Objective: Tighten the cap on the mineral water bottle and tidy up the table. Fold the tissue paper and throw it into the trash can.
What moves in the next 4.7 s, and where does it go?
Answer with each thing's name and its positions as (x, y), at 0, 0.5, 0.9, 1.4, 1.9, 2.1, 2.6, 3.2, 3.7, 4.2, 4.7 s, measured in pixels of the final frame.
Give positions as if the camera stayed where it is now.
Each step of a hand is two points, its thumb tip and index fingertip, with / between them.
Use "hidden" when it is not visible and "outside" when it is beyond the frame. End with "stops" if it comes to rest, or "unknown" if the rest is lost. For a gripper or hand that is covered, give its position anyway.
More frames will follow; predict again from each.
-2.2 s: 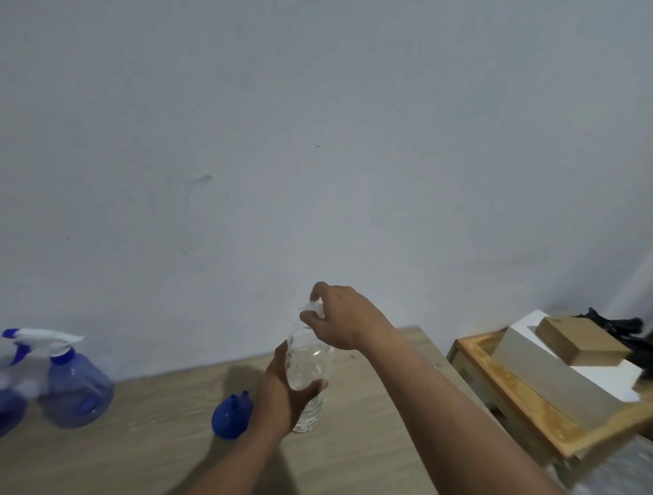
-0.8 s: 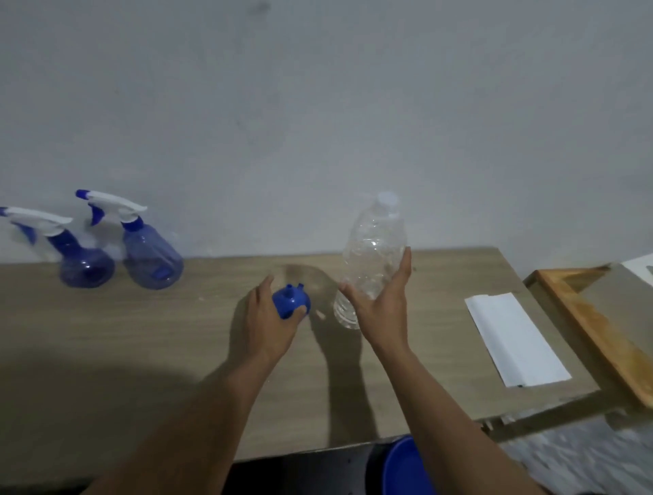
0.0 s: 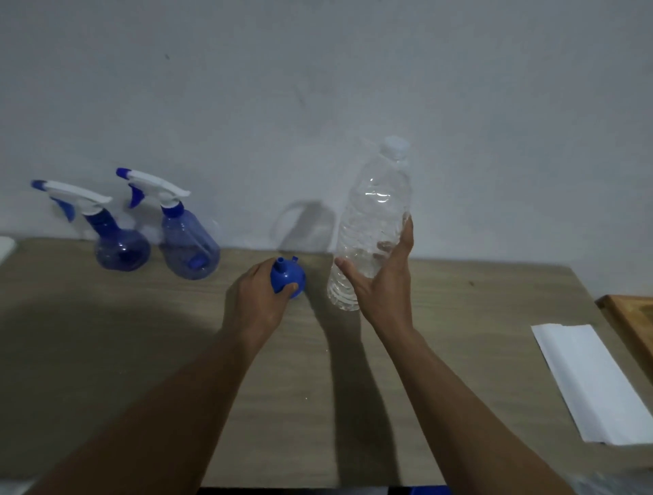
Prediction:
clear plastic water bottle: (371, 225) (338, 209) (374, 271) stops
white bottle cap: (396, 146) (350, 140) stops
blue plastic funnel: (288, 277) (268, 265) (265, 266) (260, 266) stops
white tissue sheet: (592, 384) (592, 384) (592, 384) (592, 384) (592, 384) (585, 374) (580, 373) (590, 375) (648, 351) (644, 355) outside
left hand: (294, 284)/(282, 266) (272, 272)/(255, 251) (264, 276)/(252, 260) (417, 297)/(420, 266) (542, 353)/(555, 336) (546, 358)/(556, 354) (558, 369)/(563, 359) (639, 333)/(632, 331) outside outside outside
right hand: (338, 261)/(406, 215) (308, 245)/(368, 203) (317, 251)/(380, 207) (479, 333)/(493, 334) (612, 425)/(610, 416) (595, 421)/(591, 416) (604, 411)/(596, 411) outside outside outside outside

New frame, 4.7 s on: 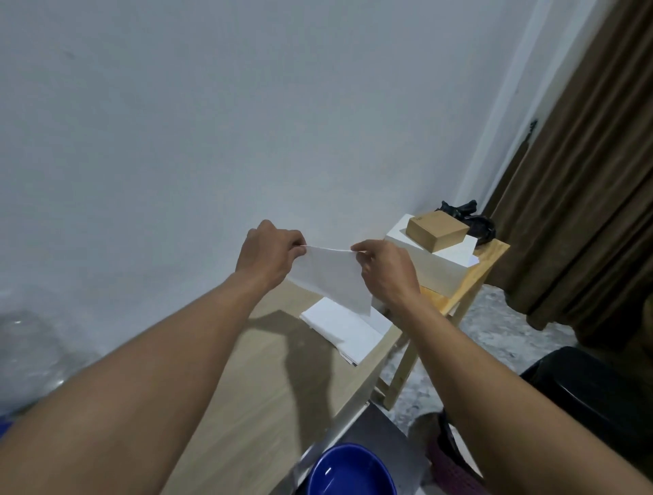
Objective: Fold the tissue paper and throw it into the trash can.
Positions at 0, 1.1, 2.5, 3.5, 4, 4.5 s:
white tissue sheet: (332, 276) outside outside outside (70, 474) outside
left hand: (301, 243)/(303, 247) outside outside outside outside/(23, 464) outside/(54, 486)
right hand: (364, 252)/(353, 248) outside outside outside (73, 472)/(88, 427) outside/(125, 457)

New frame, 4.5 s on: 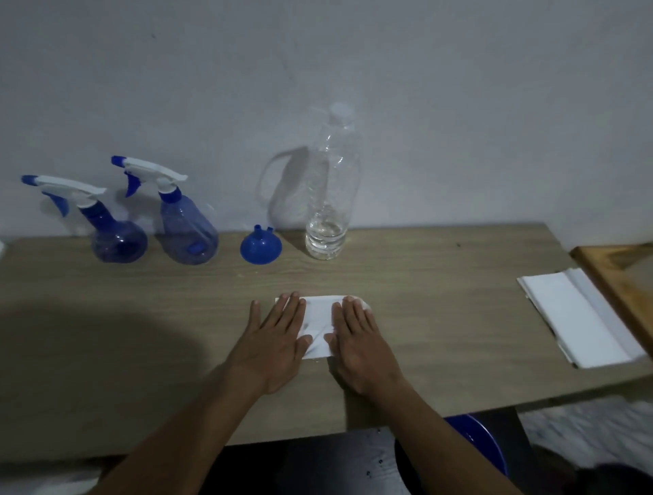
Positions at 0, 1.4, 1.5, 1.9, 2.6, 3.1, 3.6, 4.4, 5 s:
white tissue sheet: (319, 325) (33, 368) (38, 378) (121, 413) (329, 391) (368, 394) (369, 425) outside outside
left hand: (308, 333)/(301, 296) outside/(14, 338) outside/(25, 350) (99, 437)/(110, 390) (318, 403)/(312, 359) (355, 414)/(350, 367) (353, 417)/(354, 410) outside outside
right hand: (331, 337)/(340, 306) (52, 380)/(71, 337) (59, 391)/(75, 349) (133, 435)/(153, 387) (354, 409)/(353, 367) (399, 422)/(390, 378) (407, 433)/(396, 416) outside outside

